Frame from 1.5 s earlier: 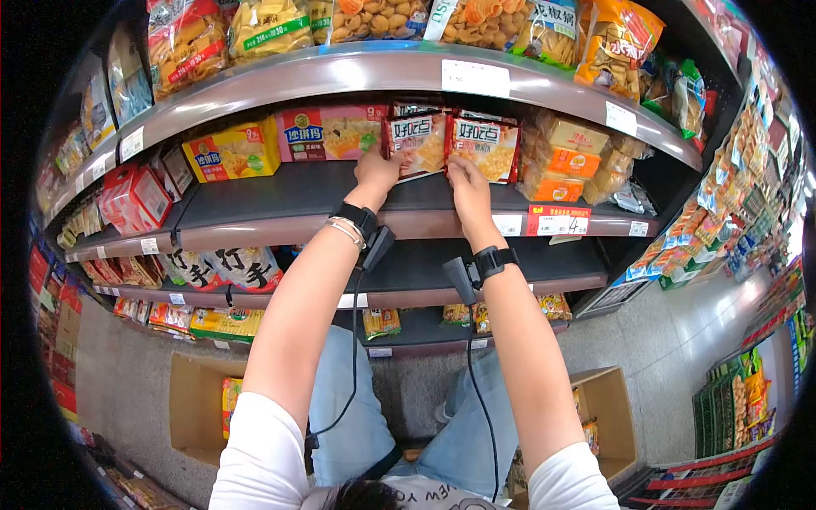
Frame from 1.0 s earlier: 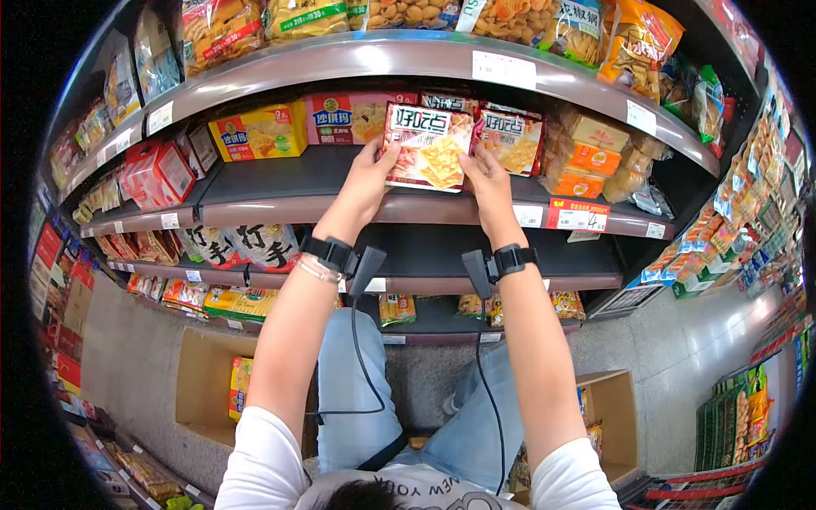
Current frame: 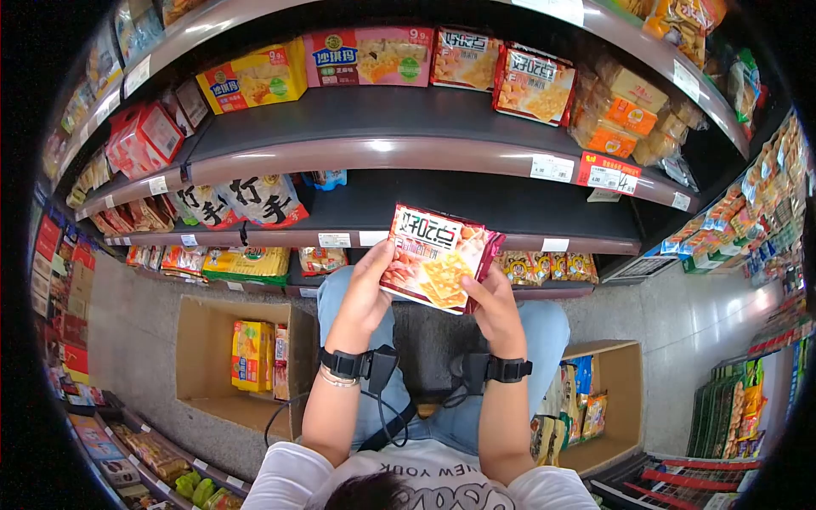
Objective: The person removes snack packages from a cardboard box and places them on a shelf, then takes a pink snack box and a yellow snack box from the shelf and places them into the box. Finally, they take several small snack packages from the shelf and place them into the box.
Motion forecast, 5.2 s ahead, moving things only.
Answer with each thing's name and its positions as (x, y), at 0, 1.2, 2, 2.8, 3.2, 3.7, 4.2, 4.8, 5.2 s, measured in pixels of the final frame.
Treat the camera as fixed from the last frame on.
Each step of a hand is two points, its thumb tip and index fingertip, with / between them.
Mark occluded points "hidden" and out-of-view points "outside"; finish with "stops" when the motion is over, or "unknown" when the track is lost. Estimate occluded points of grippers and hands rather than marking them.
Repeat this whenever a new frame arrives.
maroon and white biscuit pack: (436, 259) (380, 273) (194, 352) (252, 363) (265, 369) (278, 383) stops
left hand: (387, 246)/(401, 237) (347, 265)/(362, 252) (172, 342)/(193, 339) (242, 355)/(240, 348) (254, 356)/(254, 350) (267, 376)/(266, 372) (271, 384)/(270, 384) (233, 335)/(235, 330) (299, 271)/(300, 260)
right hand: (462, 277)/(463, 250) (412, 298)/(415, 262) (222, 360)/(198, 344) (252, 341)/(260, 348) (259, 350)/(268, 355) (278, 362)/(290, 372) (263, 346)/(271, 355) (232, 300)/(231, 299) (312, 246)/(306, 241)

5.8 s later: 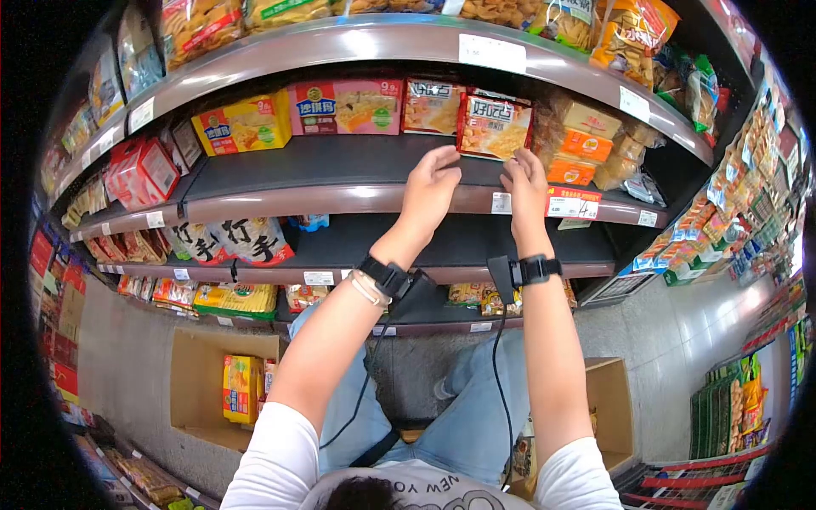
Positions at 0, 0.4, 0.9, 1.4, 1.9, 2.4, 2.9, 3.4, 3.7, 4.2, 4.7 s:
red and white biscuit pack: (495, 126) (494, 125) (479, 121) (409, 256) (380, 324) (388, 308) (374, 320) (380, 323) (317, 321) (203, 350) (197, 362)
left hand: (456, 170)/(453, 148) (485, 144)/(470, 124) (467, 137)/(457, 122) (378, 267)/(378, 262) (352, 330)/(350, 322) (376, 323)/(351, 305) (356, 318)/(356, 306) (354, 322)/(356, 307) (290, 316)/(292, 299) (186, 347)/(202, 346) (192, 362)/(199, 356)
right hand: (513, 161)/(519, 150) (509, 142)/(525, 136) (510, 146)/(515, 133) (452, 269)/(457, 258) (410, 325)/(417, 311) (397, 332)/(408, 313) (410, 323)/(423, 304) (416, 327)/(414, 315) (342, 338)/(344, 309) (214, 363)/(204, 337) (209, 375)/(210, 353)

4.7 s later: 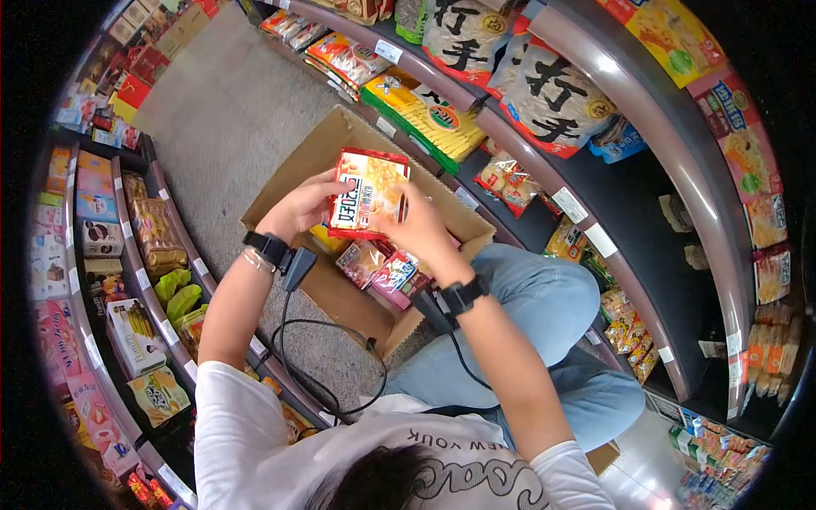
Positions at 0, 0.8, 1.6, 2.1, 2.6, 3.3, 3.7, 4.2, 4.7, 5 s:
red and white biscuit pack: (370, 193) (386, 222) (403, 222) (397, 222) stops
left hand: (354, 182)/(365, 175) (377, 203)/(369, 197) (394, 225)/(393, 217) (351, 213)/(357, 212) (338, 212)/(349, 215) (360, 219)/(366, 225) (409, 251)/(409, 256) (401, 265)/(406, 260) (397, 266)/(399, 265) (401, 273)/(402, 264)
right hand: (374, 220)/(394, 189) (388, 214)/(384, 217) (396, 217)/(392, 223) (393, 218)/(391, 222) (388, 221)/(386, 225) (399, 208)/(394, 213) (397, 191)/(399, 198) (401, 194)/(403, 196) (410, 191)/(409, 192) (437, 196)/(429, 195)

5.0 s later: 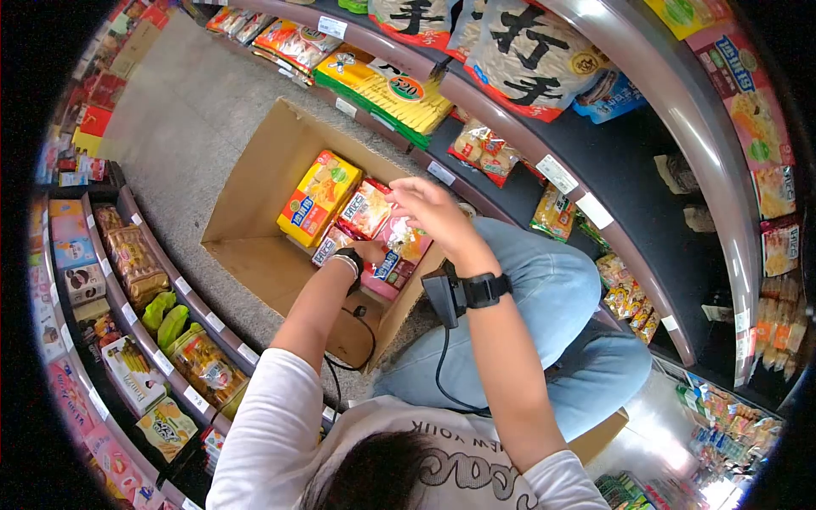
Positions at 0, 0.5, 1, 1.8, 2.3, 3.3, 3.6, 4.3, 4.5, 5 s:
left hand: (380, 263)/(381, 252) (365, 216)/(365, 211) (162, 287)/(172, 256) unknown
right hand: (395, 188)/(388, 186) (395, 191)/(394, 187) (402, 220)/(401, 210) (399, 252)/(398, 242) (401, 251)/(399, 243) (465, 239)/(457, 230) (561, 289)/(551, 275) (654, 371)/(653, 362) (644, 368)/(645, 362) (629, 353)/(626, 347)

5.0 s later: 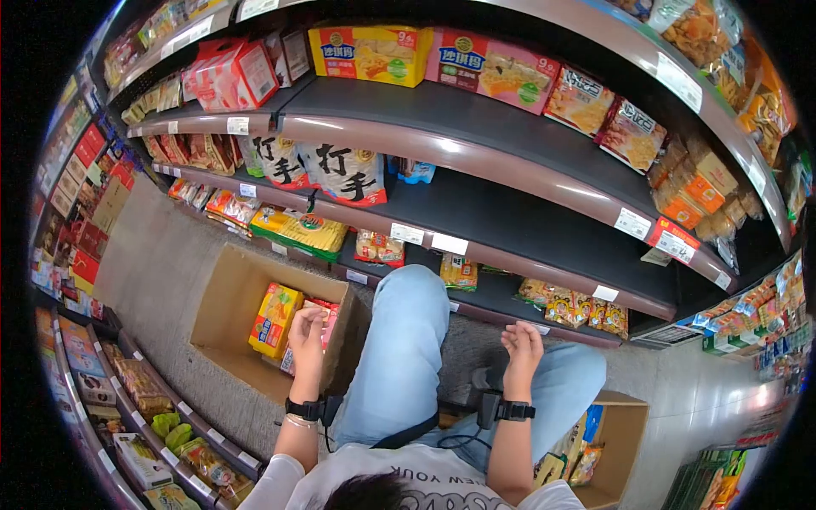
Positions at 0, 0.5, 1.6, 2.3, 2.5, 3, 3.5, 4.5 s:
cardboard box with boxed snacks: (270, 321) (270, 321) (273, 317) (294, 276) (295, 280) (290, 310) (285, 311) (283, 324)
cardboard box with bagged snacks: (593, 449) (593, 449) (593, 449) (584, 453) (580, 453) (589, 453) (610, 437) (620, 423)
left hand: (319, 316)/(322, 312) (315, 334)/(315, 327) (362, 309)/(358, 293) (343, 305)/(338, 291) (346, 309)/(340, 296) (349, 312)/(346, 300) (350, 313)/(348, 304) (324, 333)/(323, 324)
right hand: (523, 328)/(518, 325) (502, 316)/(498, 312) (586, 509)/outside (522, 506)/(531, 507) (520, 506)/(529, 505) (529, 507)/(535, 506) (539, 491)/(553, 488) (583, 464)/(593, 463)

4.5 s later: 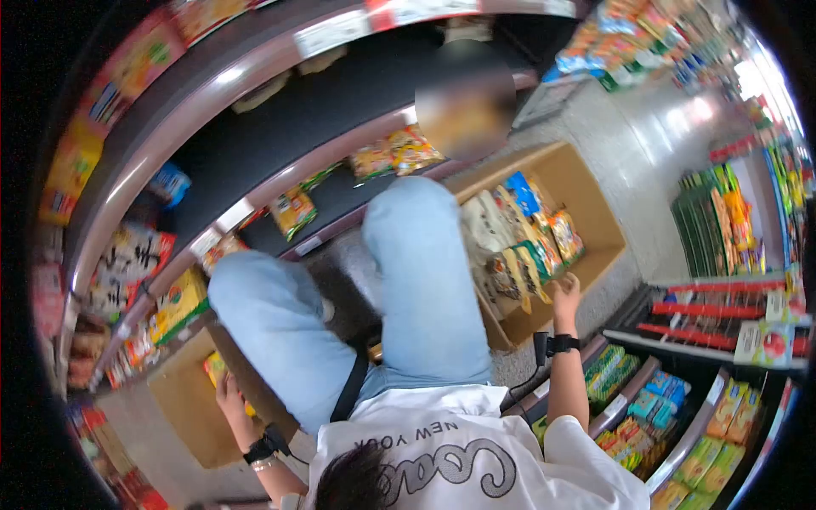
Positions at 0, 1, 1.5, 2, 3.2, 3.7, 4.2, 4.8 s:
cardboard box with bagged snacks: (535, 242) (516, 237) stops
left hand: (232, 377)/(228, 370) (246, 400)/(237, 389) (196, 426)/(194, 420) (197, 423)/(196, 419) (214, 434)/(212, 429) (213, 433)/(212, 429) (165, 386)/(164, 379) (162, 263)/(167, 257)
right hand: (555, 283)/(566, 274) (438, 287)/(441, 280) (431, 277)/(435, 271) (209, 239)/(211, 223) (211, 386)/(208, 379) (213, 382)/(209, 376) (158, 361)/(156, 358) (203, 177)/(197, 165)

